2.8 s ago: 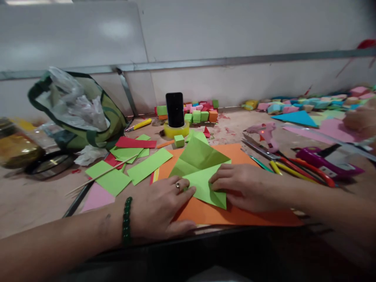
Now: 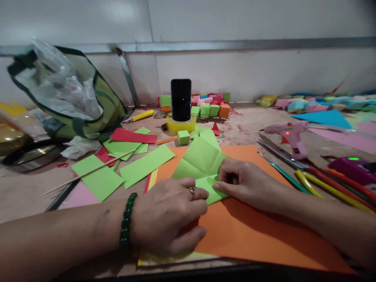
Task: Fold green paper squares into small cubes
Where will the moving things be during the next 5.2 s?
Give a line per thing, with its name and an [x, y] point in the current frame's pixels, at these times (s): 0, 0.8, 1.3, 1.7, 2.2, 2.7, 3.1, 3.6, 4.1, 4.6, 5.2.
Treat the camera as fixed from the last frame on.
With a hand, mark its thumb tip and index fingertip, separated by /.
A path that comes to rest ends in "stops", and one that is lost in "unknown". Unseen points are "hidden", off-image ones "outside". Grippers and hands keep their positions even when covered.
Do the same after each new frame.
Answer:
green paper square: [203, 172] [205, 172] [207, 171] [206, 173] [206, 173] [204, 173] [205, 171] [201, 171] [202, 181] [207, 188] [205, 185]
left hand: [205, 230]/[194, 223] [201, 228]/[202, 219] unknown
right hand: [216, 184]/[226, 187] [214, 196]/[217, 177] [239, 189]/[239, 176] [240, 197]/[220, 198] [253, 202]/[226, 204] [227, 199]/[221, 180] [246, 194]/[227, 185] [225, 201]/[229, 209] [229, 215]/[228, 220] [241, 232]/[233, 234] [215, 198]/[226, 199]

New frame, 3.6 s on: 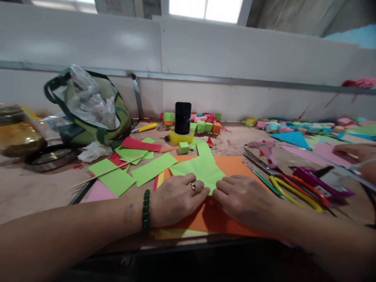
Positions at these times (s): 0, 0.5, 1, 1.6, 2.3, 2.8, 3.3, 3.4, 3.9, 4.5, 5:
green paper square: [200, 173] [201, 181] [206, 185] [203, 183] stops
left hand: [202, 199]/[200, 195] [201, 220]/[193, 205] [208, 241]/[199, 217] [206, 227]/[205, 216] [205, 226]/[202, 221] [201, 225]/[198, 225] unknown
right hand: [218, 195]/[221, 202] [221, 206]/[221, 211] [229, 213]/[225, 217] [211, 193]/[219, 195] stops

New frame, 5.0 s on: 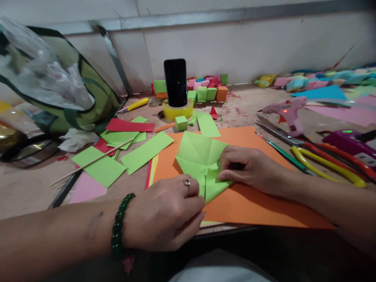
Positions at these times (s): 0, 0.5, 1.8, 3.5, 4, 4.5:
left hand: [201, 213]/[199, 214] [200, 216]/[197, 216] [201, 218]/[210, 215] [198, 221]/[206, 225] [197, 226]/[205, 227] [212, 244]/[212, 211]
right hand: [217, 175]/[229, 176] [217, 176]/[227, 176] [217, 175]/[228, 176] [216, 169]/[221, 170] unknown

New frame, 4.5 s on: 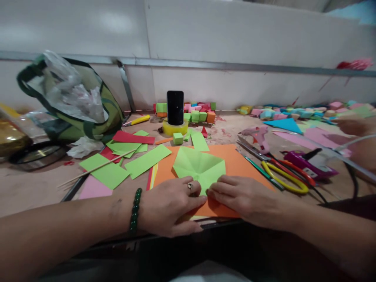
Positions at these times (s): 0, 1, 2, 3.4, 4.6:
left hand: [201, 231]/[202, 208] [202, 204]/[204, 187] [186, 200]/[188, 199] [185, 200]/[187, 200] [180, 198]/[182, 202]
right hand: [226, 196]/[214, 196] [226, 182]/[229, 189] [220, 192]/[210, 197] [203, 176]/[212, 179] [204, 178]/[213, 180]

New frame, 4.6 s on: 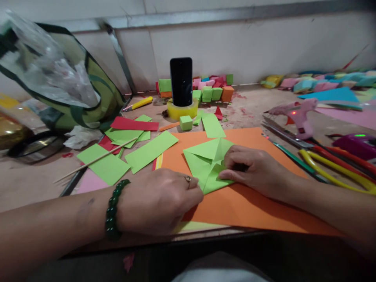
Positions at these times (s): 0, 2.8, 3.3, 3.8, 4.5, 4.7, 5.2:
green paper square: [210, 164] [219, 164] [216, 164] [213, 161] [210, 171] [205, 170] [204, 167]
left hand: [189, 201]/[192, 204] [191, 209]/[204, 210] [193, 218]/[198, 210] [200, 193]/[196, 181] [192, 198]/[195, 195] [201, 211]/[193, 205] [192, 208]/[190, 214]

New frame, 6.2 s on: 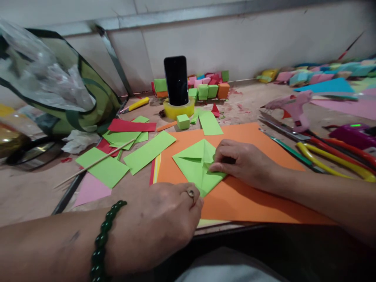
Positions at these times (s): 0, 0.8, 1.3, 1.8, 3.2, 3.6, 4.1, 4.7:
left hand: [192, 215]/[192, 214] [187, 209]/[189, 208] [196, 208]/[200, 209] [196, 202]/[208, 204] unknown
right hand: [210, 166]/[219, 167] [210, 165]/[218, 166] [210, 164]/[219, 166] [210, 164]/[218, 166] [252, 174]/[242, 179] [249, 182]/[235, 187] [217, 180]/[234, 172] [225, 180]/[258, 178]

